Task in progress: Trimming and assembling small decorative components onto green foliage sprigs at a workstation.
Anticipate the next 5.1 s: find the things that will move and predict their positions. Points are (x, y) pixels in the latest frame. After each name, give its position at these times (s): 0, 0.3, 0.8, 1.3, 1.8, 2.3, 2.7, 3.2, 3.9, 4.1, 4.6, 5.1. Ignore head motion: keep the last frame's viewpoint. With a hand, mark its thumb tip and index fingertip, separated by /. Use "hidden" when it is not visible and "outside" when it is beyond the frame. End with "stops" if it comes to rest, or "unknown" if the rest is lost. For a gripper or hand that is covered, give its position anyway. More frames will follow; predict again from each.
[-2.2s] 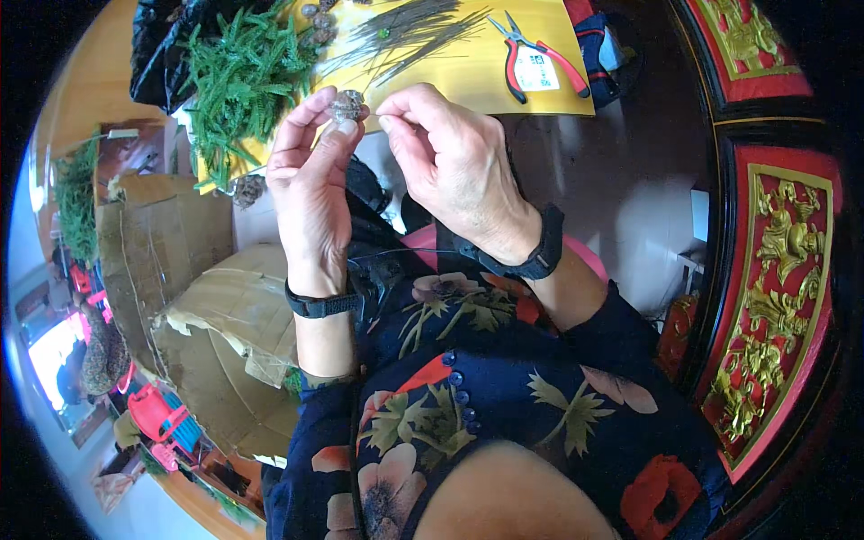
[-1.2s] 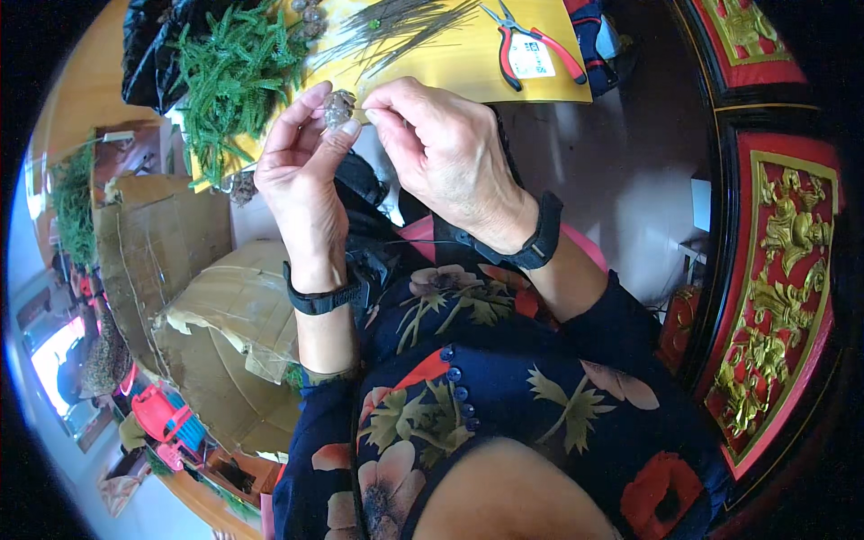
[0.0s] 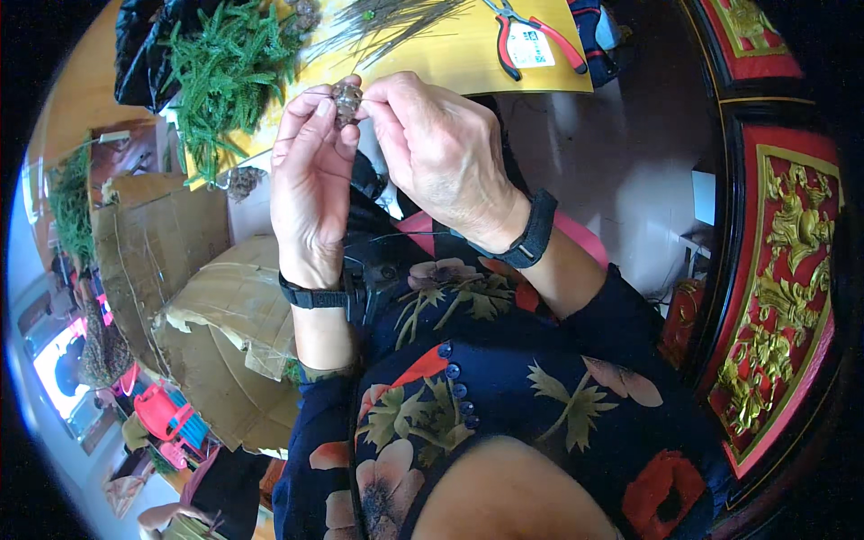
small brown pine cone: (346, 101) (348, 105) (311, 112) (326, 118) (345, 124) (355, 155) (351, 143) (356, 141) (363, 138) (358, 148) (349, 158) (354, 154)
thin dark wire: (359, 99) (353, 96) (337, 109) (323, 107) (337, 116) (366, 135) (367, 112) (365, 106) (368, 103) (364, 118) (356, 137) (356, 129)
left hand: (317, 111)/(322, 85) (322, 107)/(326, 83) (279, 117)/(290, 95) (285, 123)/(302, 100) (307, 126)/(324, 109) (326, 140)/(340, 142) (332, 137)/(335, 130) (351, 126)/(346, 113) (353, 124)/(365, 130) (353, 128)/(369, 136) (346, 145)/(362, 155) (343, 144)/(360, 151)
right hand: (376, 107)/(382, 98) (377, 108)/(381, 99) (368, 116)/(373, 108) (384, 100)/(382, 91) (384, 100)/(381, 95) (386, 123)/(387, 113) (384, 110)/(380, 103) (371, 120)/(364, 122) (375, 114)/(377, 109) (379, 119)/(376, 111) (372, 132)/(358, 126) (375, 129)/(367, 122)

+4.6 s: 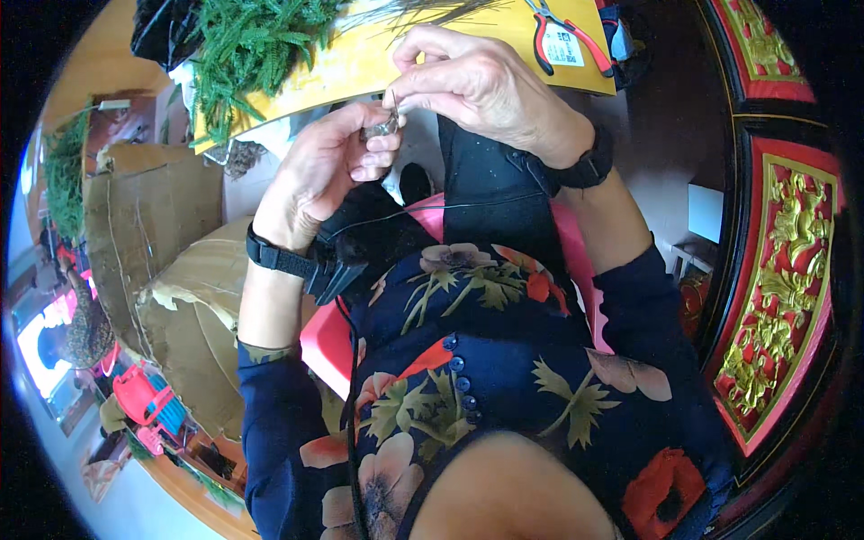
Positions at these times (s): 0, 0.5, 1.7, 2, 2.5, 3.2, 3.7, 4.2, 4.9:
small brown pine cone: (382, 126) (389, 122) (387, 125) (372, 99) (427, 122) (426, 128) (422, 130) (428, 113) (443, 131)
green foliage sprig: hidden hidden hidden hidden hidden (218, 103) (198, 124) (319, 46) (385, 99)
thin dark wire: (394, 104) (395, 96) (407, 103) (388, 78) (432, 87) (427, 95) (421, 98) (425, 72) hidden
left hand: (381, 112)/(396, 124) (380, 110)/(395, 119) (405, 124)/(403, 125) (392, 103)/(377, 90) (328, 99)/(326, 94) (222, 119)/(222, 122) (192, 154)/(192, 152) (292, 75)/(264, 65) (386, 97)/(396, 87)
right hand: (413, 101)/(400, 92) (415, 98)/(408, 91) (415, 105)/(415, 92) (415, 96)/(406, 100) (442, 97)/(432, 98) (436, 100)/(427, 105) (432, 102)/(423, 107) (444, 83)/(429, 86) (440, 104)/(441, 104)

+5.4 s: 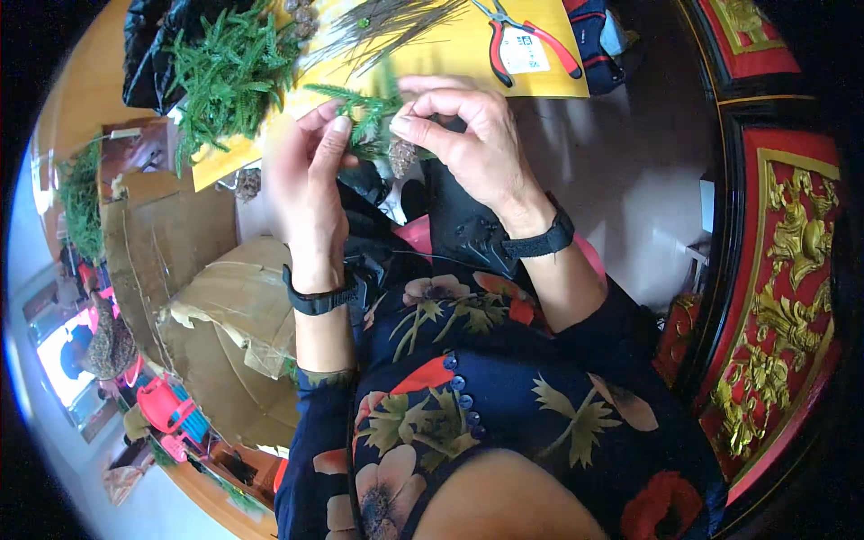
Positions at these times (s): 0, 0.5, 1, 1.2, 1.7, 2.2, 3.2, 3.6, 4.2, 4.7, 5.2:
small brown pine cone: (402, 154) (385, 140) (380, 137) (383, 139) (389, 143) (395, 147) (402, 138) hidden hidden hidden hidden
green foliage sprig: (370, 116) (356, 114) (362, 109) (364, 103) (369, 107) (338, 97) (362, 98) (369, 98) (370, 102) (381, 98) (373, 110)
left hand: (345, 119)/(335, 108) (340, 115)/(334, 106) (338, 117)/(341, 106) (345, 116)/(343, 106) (339, 117)/(336, 109) (305, 131)/(303, 115) (308, 125)/(324, 107) (320, 115)/(336, 103) (348, 123)/(344, 112) (369, 127)/(363, 122) (338, 127)/(347, 114)
right hand: (404, 123)/(408, 120) (391, 121)/(389, 114) (394, 124)/(400, 115) (393, 124)/(403, 118) (395, 125)/(404, 122) (399, 119)/(407, 117) (407, 110)/(417, 110) (397, 123)/(407, 119) (394, 128)/(403, 124) (395, 127)/(407, 125) (382, 137)/(391, 124)

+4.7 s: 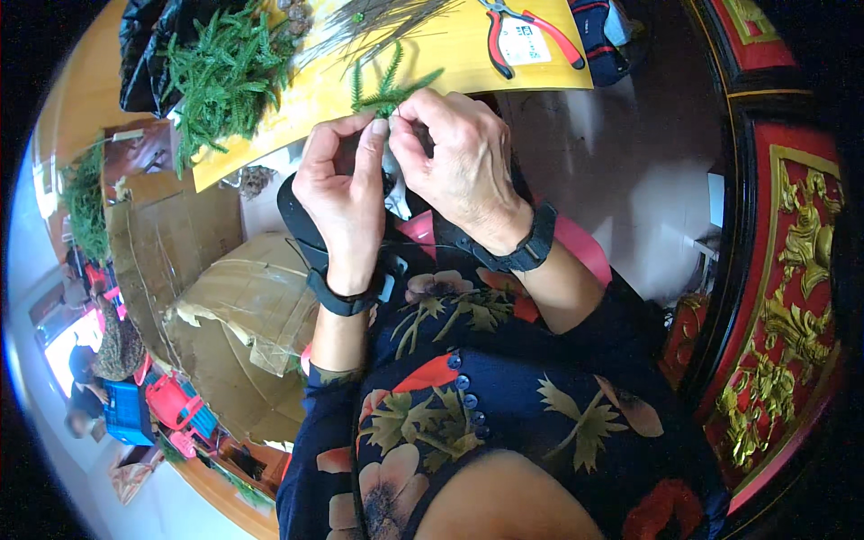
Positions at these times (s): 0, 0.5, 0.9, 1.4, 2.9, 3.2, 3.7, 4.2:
small brown pine cone: hidden hidden hidden hidden (380, 185) (351, 221) (354, 173) (340, 192)
green foliage sprig: (385, 94) (377, 106) (376, 104) (374, 113) (408, 171) (390, 222) (365, 148) (374, 185)
left hand: (374, 124)/(368, 118) (342, 124)/(351, 111) (363, 135)/(367, 122) (367, 137)/(366, 128) (374, 163)/(381, 154) (354, 182)/(367, 166) (346, 140)/(352, 140) (336, 148)/(350, 144)
right hand: (400, 123)/(412, 121) (388, 133)/(396, 120) (383, 146)/(394, 120) (382, 141)/(391, 105) (383, 144)/(381, 139) (357, 182)/(343, 179) (368, 127)/(360, 117) (351, 147)/(333, 132)

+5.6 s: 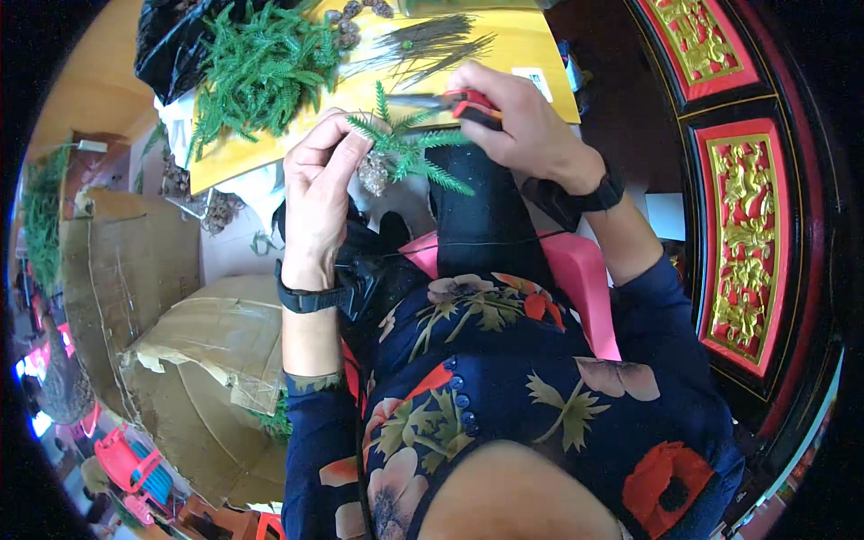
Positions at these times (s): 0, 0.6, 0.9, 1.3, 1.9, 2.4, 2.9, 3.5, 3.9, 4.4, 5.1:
small brown pine cone: (374, 173) (367, 185) (365, 201) (347, 206) (362, 169) (337, 202) (362, 176) (350, 172) (343, 171) (337, 187) hidden
green foliage sprig: (402, 146) (407, 159) (418, 185) (413, 207) (381, 146) (400, 202) (405, 160) (356, 142) (370, 153) (387, 177) (374, 151)
red-handled pliers: (456, 103) (437, 108) (431, 114) (428, 122) (424, 121) (414, 123) (415, 107) (408, 121) (412, 125) (415, 119) (418, 100)
left hand: (367, 134)/(377, 132) (365, 148)/(378, 141) (360, 158)/(377, 147) (348, 158)/(370, 162) (351, 133)/(352, 118) (338, 152)/(358, 136) (354, 132)/(362, 127) (345, 130)/(345, 131) (333, 128)/(334, 121) (333, 145)/(347, 129) (355, 134)/(357, 136)
right hand: (471, 114)/(458, 89) (468, 120)/(441, 84) (458, 122)/(424, 92) (438, 128)/(422, 104) (454, 139)/(446, 114) (430, 126)/(411, 91) (430, 119)/(420, 90) (418, 144)/(430, 128) (425, 141)/(431, 115) (427, 134)/(419, 98) (426, 135)/(433, 113)

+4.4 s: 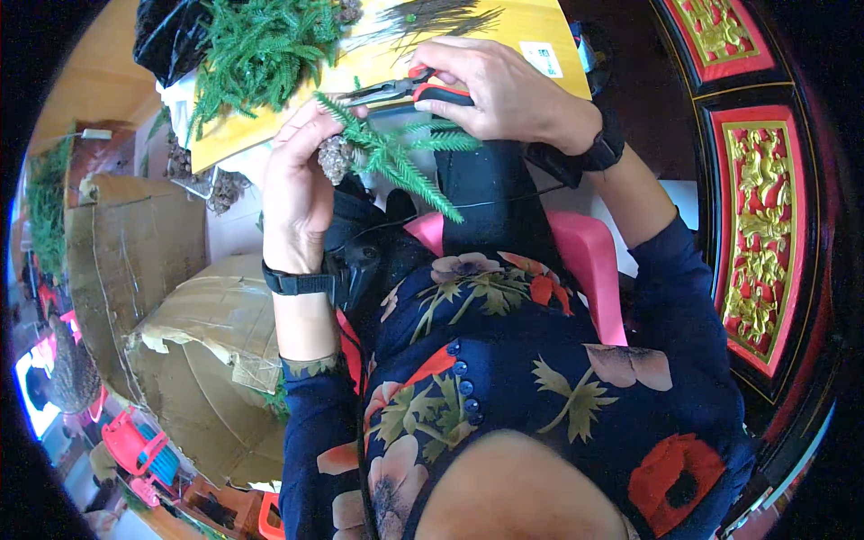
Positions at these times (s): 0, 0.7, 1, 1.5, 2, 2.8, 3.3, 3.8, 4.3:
small brown pine cone: (335, 159) hidden hidden hidden (355, 139) hidden hidden hidden hidden
green foliage sprig: (387, 148) (375, 123) (360, 120) (360, 114) (378, 122) (346, 96) (344, 91) (348, 90) (354, 101)
red-handled pliers: (416, 89) (420, 71) (405, 105) (398, 100) (383, 86) (404, 73) (394, 99) stops
left hand: (331, 117)/(345, 101) (355, 106)/(357, 109) (341, 98)/(343, 101) (335, 98)/(338, 96) (349, 100)/(353, 95) (335, 97)/(328, 86) (331, 99)/(328, 94) (335, 97)/(326, 87) (334, 97)/(323, 78)
right hand: (429, 105)/(421, 69) (428, 106)/(436, 84) (413, 127)/(431, 108) (401, 126)/(418, 108) (419, 81)/(428, 71) (416, 108)/(415, 101) (400, 134)/(395, 132) (388, 152)/(386, 155) (406, 133)/(411, 122)

